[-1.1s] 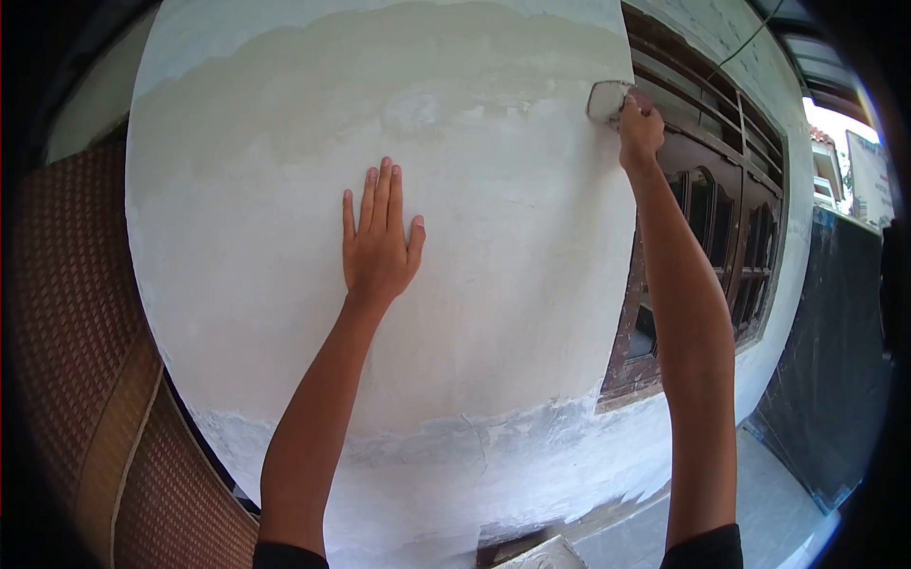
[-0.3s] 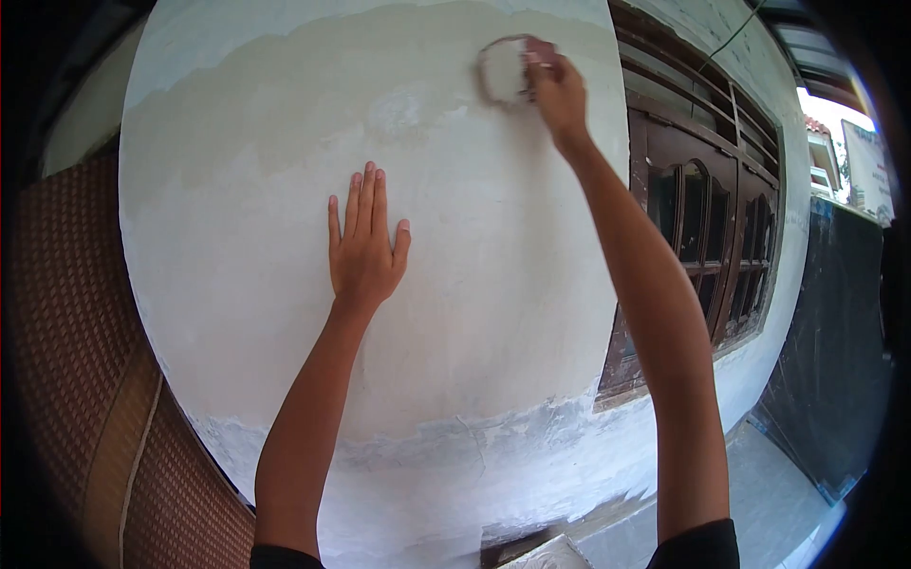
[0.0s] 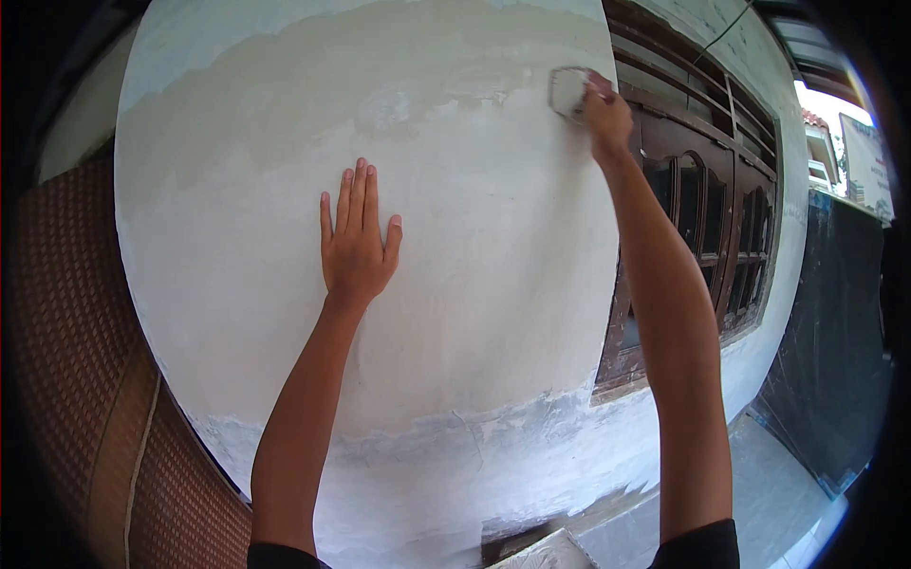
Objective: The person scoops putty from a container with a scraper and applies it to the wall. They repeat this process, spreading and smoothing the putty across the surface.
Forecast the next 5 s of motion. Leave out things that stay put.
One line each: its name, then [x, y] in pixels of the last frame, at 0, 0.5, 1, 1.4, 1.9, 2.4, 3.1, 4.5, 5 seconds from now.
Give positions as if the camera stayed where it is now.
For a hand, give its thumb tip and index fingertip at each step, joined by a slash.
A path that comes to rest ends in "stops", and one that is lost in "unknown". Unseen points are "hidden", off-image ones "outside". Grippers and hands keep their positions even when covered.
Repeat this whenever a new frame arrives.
putty-covered reddish scraper: [576, 92] [628, 177] [611, 271] [601, 378] [568, 523] [561, 567] [543, 554] outside outside
right hand: [586, 84]/[595, 93] [642, 175]/[633, 176] [629, 264]/[618, 260] [616, 374]/[609, 365] [577, 520]/[573, 516] [566, 564]/[569, 563] [545, 553]/[546, 552] outside outside

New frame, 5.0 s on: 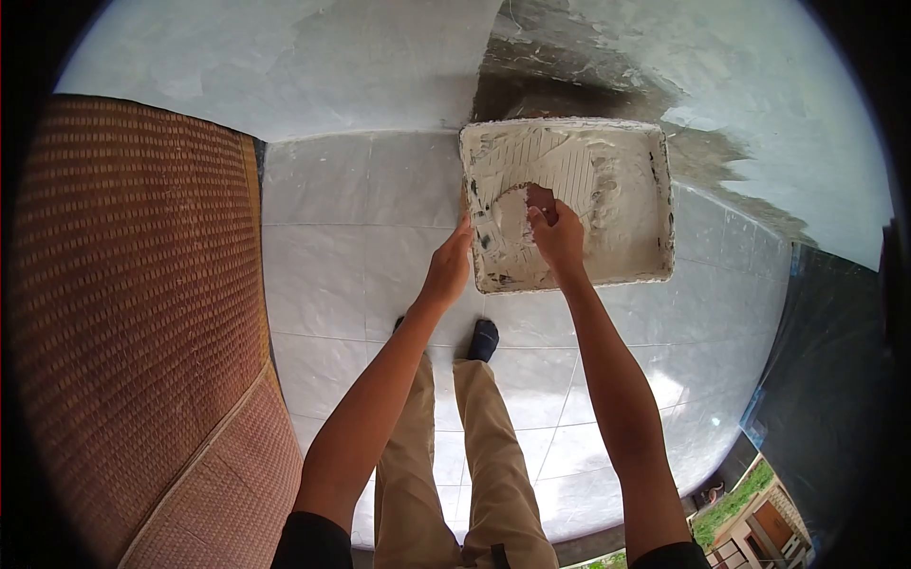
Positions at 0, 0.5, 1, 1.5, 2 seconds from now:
putty-covered reddish scraper: [521, 209] [509, 213] [500, 221] [529, 223] [745, 134]
right hand: [532, 211]/[542, 211] [517, 213]/[527, 215] [509, 222]/[517, 222] [540, 222]/[533, 218] [779, 161]/[757, 113]

